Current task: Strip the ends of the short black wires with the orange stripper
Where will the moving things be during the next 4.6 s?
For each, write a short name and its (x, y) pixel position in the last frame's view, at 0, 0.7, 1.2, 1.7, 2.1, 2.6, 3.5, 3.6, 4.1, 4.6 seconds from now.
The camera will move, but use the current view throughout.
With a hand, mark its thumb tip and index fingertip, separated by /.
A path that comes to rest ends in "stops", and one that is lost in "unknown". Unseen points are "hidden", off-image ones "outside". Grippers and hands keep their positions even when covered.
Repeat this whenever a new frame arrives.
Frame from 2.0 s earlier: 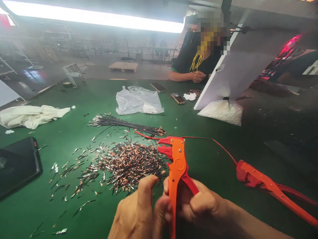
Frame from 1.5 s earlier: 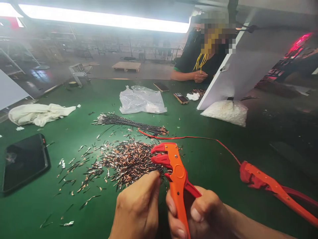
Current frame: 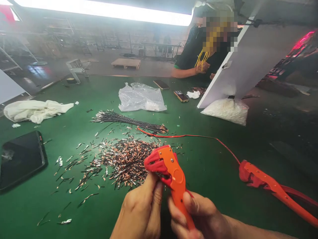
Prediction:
orange wire stripper: (177, 179) (178, 173) (175, 171) (176, 177) (181, 172) (202, 157) (178, 172) (175, 175) (177, 170) (187, 171)
short black wires: hidden hidden hidden hidden (164, 175) (164, 183) (164, 206) (169, 206) hidden hidden
left hand: (157, 185)/(167, 185) (152, 186)/(161, 187) (148, 188)/(159, 181) (146, 187)/(159, 175) (158, 186)/(171, 186) (139, 166)/(145, 168) (163, 179)/(157, 166) (167, 181)/(162, 171) (145, 166)/(144, 174) (145, 171)/(147, 176)
right hand: (187, 191)/(182, 222) (184, 170)/(183, 211) (181, 171)/(181, 208) (186, 189)/(177, 220) (197, 190)/(181, 222) (215, 201)/(187, 185) (191, 221)/(165, 202) (186, 224)/(162, 201) (192, 218)/(168, 201) (191, 215)/(171, 198)

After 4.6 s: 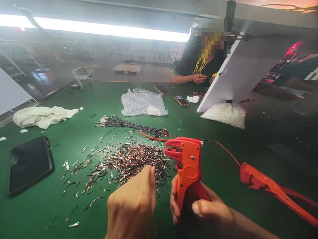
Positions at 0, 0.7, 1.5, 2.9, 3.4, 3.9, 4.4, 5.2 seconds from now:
orange wire stripper: (190, 173) (182, 179) (182, 179) (185, 189) (184, 190) (185, 186) (189, 182) (187, 187)
left hand: (151, 173)/(152, 177) (167, 184)/(166, 185) (170, 188)/(171, 187) (150, 167)/(147, 183) (153, 169)/(149, 186) (154, 169)/(150, 186) (150, 168)/(150, 180) (150, 174)/(148, 187)
right hand: (196, 214)/(176, 198) (183, 211)/(175, 216) (179, 192)/(180, 213) (196, 223)/(180, 228) (192, 231)/(180, 232) (190, 220)/(185, 228) (193, 210)/(188, 216) (190, 220)/(188, 224)

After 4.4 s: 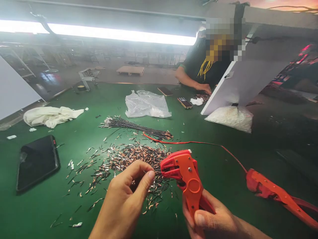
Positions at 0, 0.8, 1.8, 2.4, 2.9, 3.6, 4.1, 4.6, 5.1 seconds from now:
orange wire stripper: (193, 187) (191, 192) (193, 191) (194, 198) (194, 198) (192, 193) (192, 193) (194, 198) (192, 199)
short black wires: (158, 173) (154, 176) (157, 175) (156, 178) (156, 179) (157, 175) (157, 178) stops
left hand: (154, 172)/(154, 183) (153, 178)/(151, 191) (155, 175)/(157, 183) (156, 177)/(155, 193) (151, 178)/(155, 187) (156, 176)/(158, 188) (152, 178)/(156, 189) (153, 179)/(158, 188) (151, 179)/(154, 193)
right hand: (198, 217)/(192, 222) (195, 227)/(192, 231) (197, 225)/(190, 227) (198, 235)/(191, 236) (194, 226)/(184, 225) (197, 231)/(191, 237) (195, 224)/(193, 233) (193, 229)/(184, 230) (196, 233)/outside

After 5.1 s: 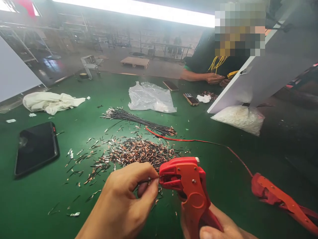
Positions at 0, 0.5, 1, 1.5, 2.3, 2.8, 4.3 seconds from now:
orange wire stripper: (196, 200) (198, 198) (202, 201) (197, 195) (196, 194) (195, 199) (186, 171)
left hand: (154, 176)/(157, 191) (150, 176)/(155, 190) (151, 179)/(154, 193) (152, 176)/(156, 184) (150, 179)/(155, 185) (149, 176)/(158, 184) (154, 180)/(158, 186)
right hand: outside (203, 235)/outside (202, 230)/(193, 237) (205, 234)/outside (200, 231)/(197, 238) (201, 238)/(198, 237) (192, 185)/(190, 167)

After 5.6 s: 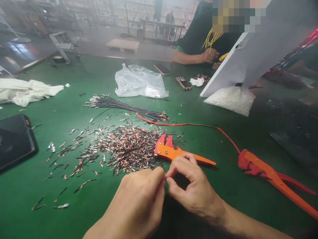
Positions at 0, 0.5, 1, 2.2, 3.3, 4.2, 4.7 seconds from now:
orange wire stripper: (179, 155) (179, 155) (179, 155) (178, 168) (185, 171) (187, 172) (186, 174)
short black wires: (165, 177) hidden hidden (143, 149) hidden hidden (148, 159)
left hand: (158, 180)/(161, 194) (161, 183)/(164, 198) (155, 175)/(153, 191) (134, 153)/(142, 154) (138, 160)/(148, 156) (138, 158)/(145, 161) (138, 157)/(145, 163)
right hand: (172, 178)/(171, 184) (172, 177)/(176, 185) (179, 164)/(178, 171) (198, 207)/(168, 189) (199, 205)/(174, 193) (197, 199)/(184, 207) (196, 203)/(187, 214)

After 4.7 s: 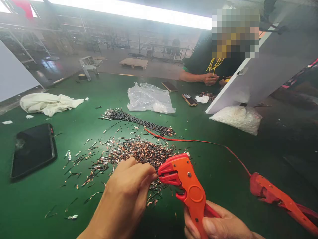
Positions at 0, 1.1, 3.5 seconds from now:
left hand: (149, 171)/(155, 178) (154, 173)/(155, 186) (144, 169)/(151, 171)
right hand: (206, 226)/outside (207, 237)/(187, 238) (207, 237)/(176, 225)

